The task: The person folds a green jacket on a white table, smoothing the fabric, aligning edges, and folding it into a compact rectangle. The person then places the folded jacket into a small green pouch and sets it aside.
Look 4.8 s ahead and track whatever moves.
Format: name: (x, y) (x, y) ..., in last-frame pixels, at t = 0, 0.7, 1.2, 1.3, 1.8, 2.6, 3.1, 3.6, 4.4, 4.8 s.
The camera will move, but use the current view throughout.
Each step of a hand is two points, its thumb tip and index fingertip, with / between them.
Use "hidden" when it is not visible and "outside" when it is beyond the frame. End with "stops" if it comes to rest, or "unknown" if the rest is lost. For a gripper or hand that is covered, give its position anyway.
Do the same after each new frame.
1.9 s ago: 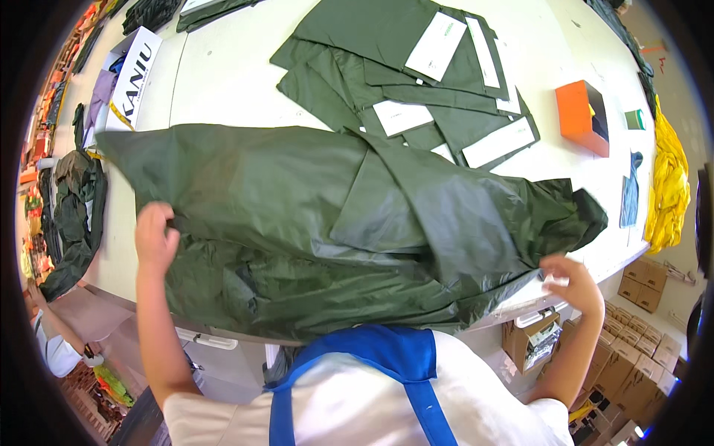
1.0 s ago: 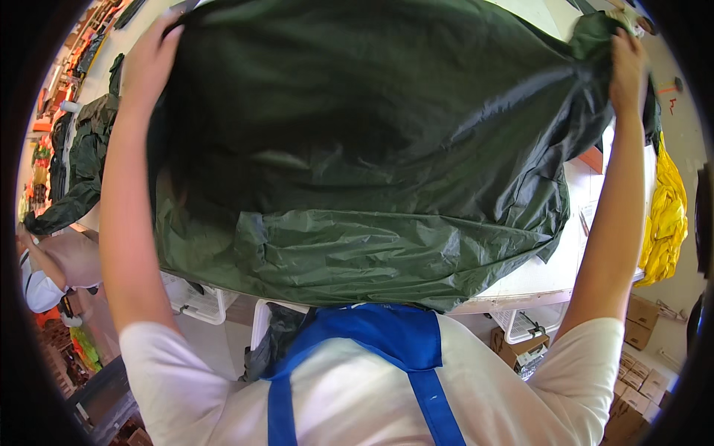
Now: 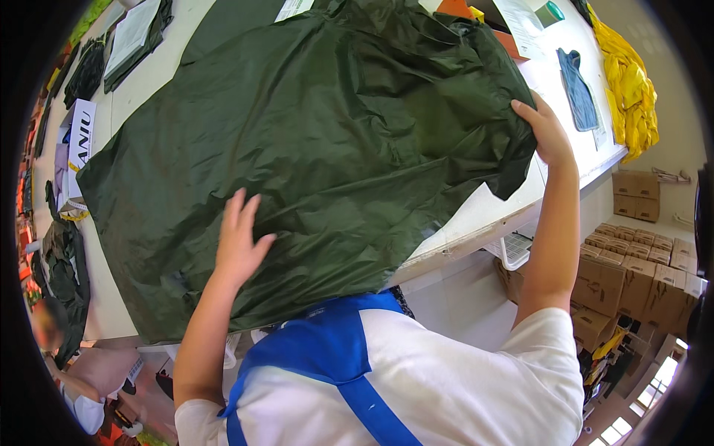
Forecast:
dark green jacket: (312, 162) (226, 214) (226, 233) (228, 231) (238, 242) (215, 268) (214, 270) (210, 272) stops
small metal thread snips: (525, 122) (525, 122) (525, 122) (525, 122) (521, 131) (230, 290) (224, 286) (235, 270) (235, 277) (220, 291)
left hand: (274, 239)/(261, 197) (190, 237)/(178, 220) (277, 259)/(256, 240) (279, 255)/(270, 248) (251, 272)/(252, 275) (270, 282)/(263, 284) (272, 281)/(265, 287) (262, 284)/(256, 289) (244, 311)/(213, 290) (230, 275)/(224, 271)
right hand: (508, 100)/(502, 89) (350, 223)/(355, 190) (395, 186)/(398, 158) (450, 154)/(461, 135) (523, 111)/(524, 109) (278, 269)/(268, 255) (271, 264)/(264, 254) (276, 251)/(270, 233) (270, 251)/(262, 240) (253, 255)/(242, 244)

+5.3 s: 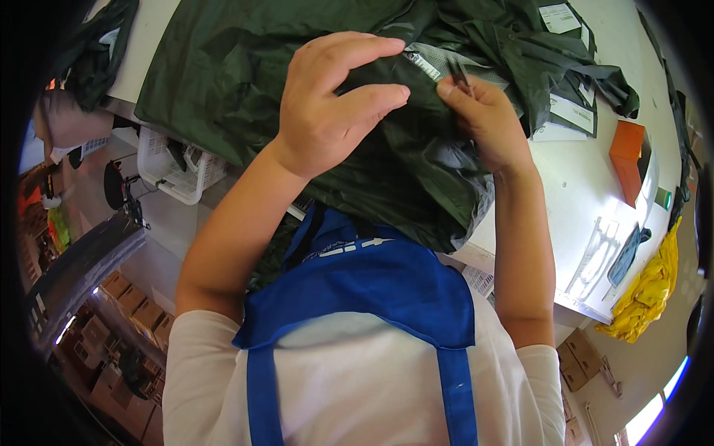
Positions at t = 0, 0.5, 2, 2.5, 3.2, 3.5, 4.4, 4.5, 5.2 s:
dark green jacket: (357, 95) (358, 93) (376, 81) (440, 68) (478, 48) (411, 58) (376, 64) (376, 61) (402, 63)
small metal thread snips: (460, 77) (525, 94) (539, 170) (550, 170) (652, 137) (593, 176) hidden hidden hidden
left hand: (388, 93)/(397, 87) (367, 95)/(371, 97) (376, 107)/(389, 56) (430, 125)/(462, 101) (486, 81)/(505, 73) (461, 163)/(478, 147) (357, 59)/(338, 29) (367, 53)/(352, 39) (482, 123)/(490, 113)
right hand: (443, 86)/(439, 98) (511, 92)/(502, 93) (525, 167)/(519, 162) (498, 150)/(512, 143) (578, 86)/(569, 93) (560, 152)/(557, 150) (472, 111)/(480, 103) (473, 112)/(479, 103) (485, 140)/(492, 129)

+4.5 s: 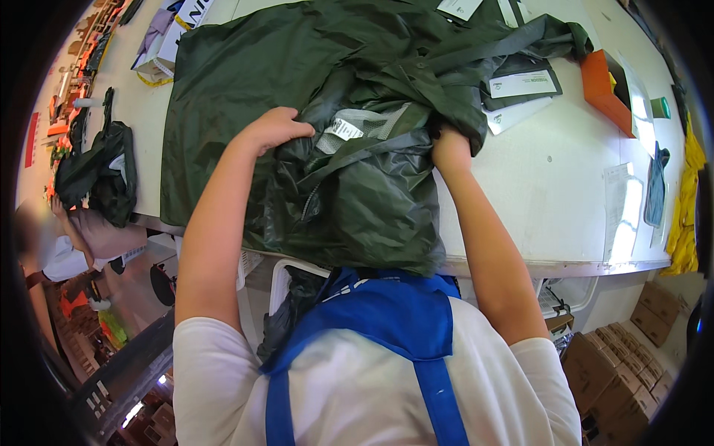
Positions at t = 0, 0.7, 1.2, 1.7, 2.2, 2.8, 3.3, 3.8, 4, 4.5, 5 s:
dark green jacket: (329, 134) (346, 128) (370, 135) (382, 140) (396, 150) (368, 133) (283, 155) (276, 167) (280, 164) (282, 160) (274, 163)
small metal thread snips: hidden hidden hidden hidden hidden hidden hidden (367, 151) (356, 172) (366, 169) (322, 136)
left hand: (313, 135)/(302, 124) (423, 151)/(432, 136) (389, 119)/(398, 96) (362, 123)/(384, 116) (342, 133)/(360, 124) (544, 202)/(566, 193) (253, 218)/(227, 199) (333, 174)/(323, 158) (335, 176)/(326, 171) (297, 147)/(292, 154) (265, 160)/(258, 163)
right hand: (433, 136)/(437, 124) (453, 157)/(456, 143) (489, 178)/(493, 166) (488, 185)/(492, 174) (539, 196)/(541, 184) (484, 175)/(493, 156) (372, 199)/(371, 180) (353, 158)/(353, 149) (358, 181)/(353, 165) (370, 180)/(367, 169) (313, 150)/(315, 125)

